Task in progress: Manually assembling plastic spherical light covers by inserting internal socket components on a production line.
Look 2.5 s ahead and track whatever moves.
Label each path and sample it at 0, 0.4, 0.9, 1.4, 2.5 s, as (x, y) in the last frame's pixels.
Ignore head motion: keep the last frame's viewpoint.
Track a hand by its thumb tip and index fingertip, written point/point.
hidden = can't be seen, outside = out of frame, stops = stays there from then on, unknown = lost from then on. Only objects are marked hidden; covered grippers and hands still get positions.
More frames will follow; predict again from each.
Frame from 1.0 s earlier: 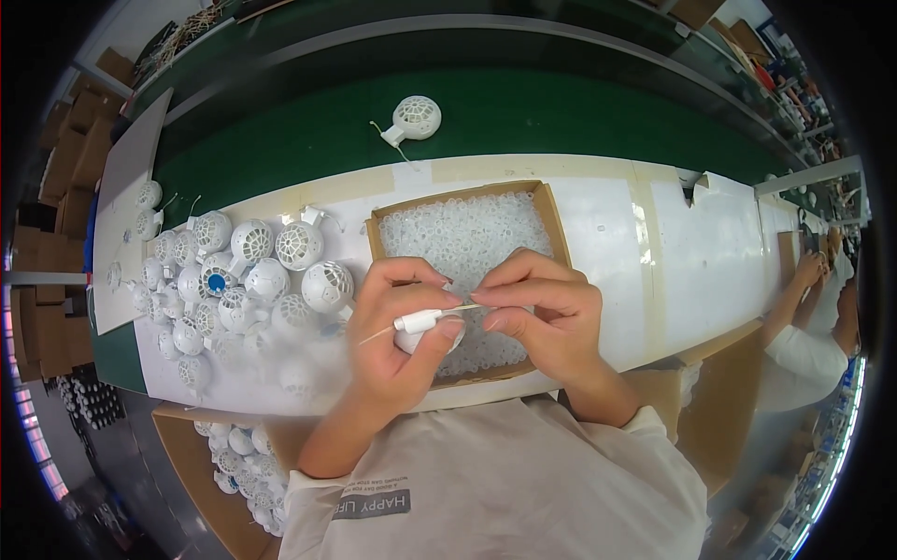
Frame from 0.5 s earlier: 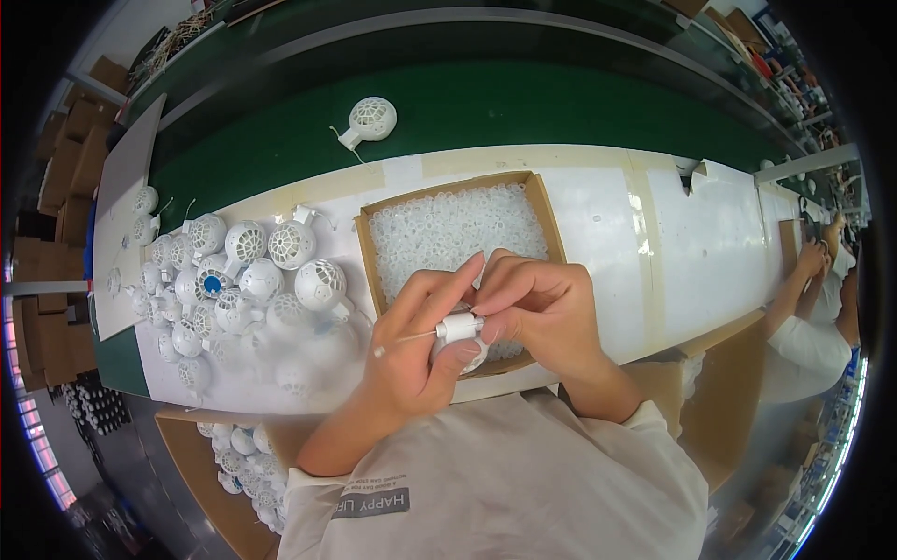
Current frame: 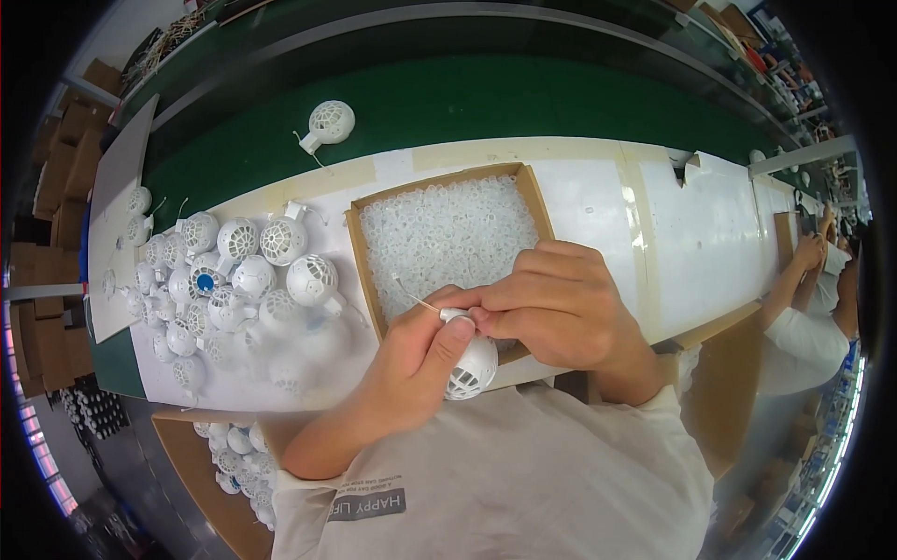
white spherical light cover with wire: (467, 363) (440, 390) hidden hidden hidden
white spherical light cover with wire: hidden (160, 302) (160, 302) (154, 302) (280, 373)
left hand: (465, 318)/(486, 297) (434, 383)/(438, 331) (232, 464)/(194, 438) (173, 308)/(148, 285) (286, 396)/(255, 316)
right hand: (487, 321)/(497, 318) (468, 374)/(460, 357) (471, 284)/(468, 273) (485, 290)/(484, 283) (467, 311)/(462, 303)

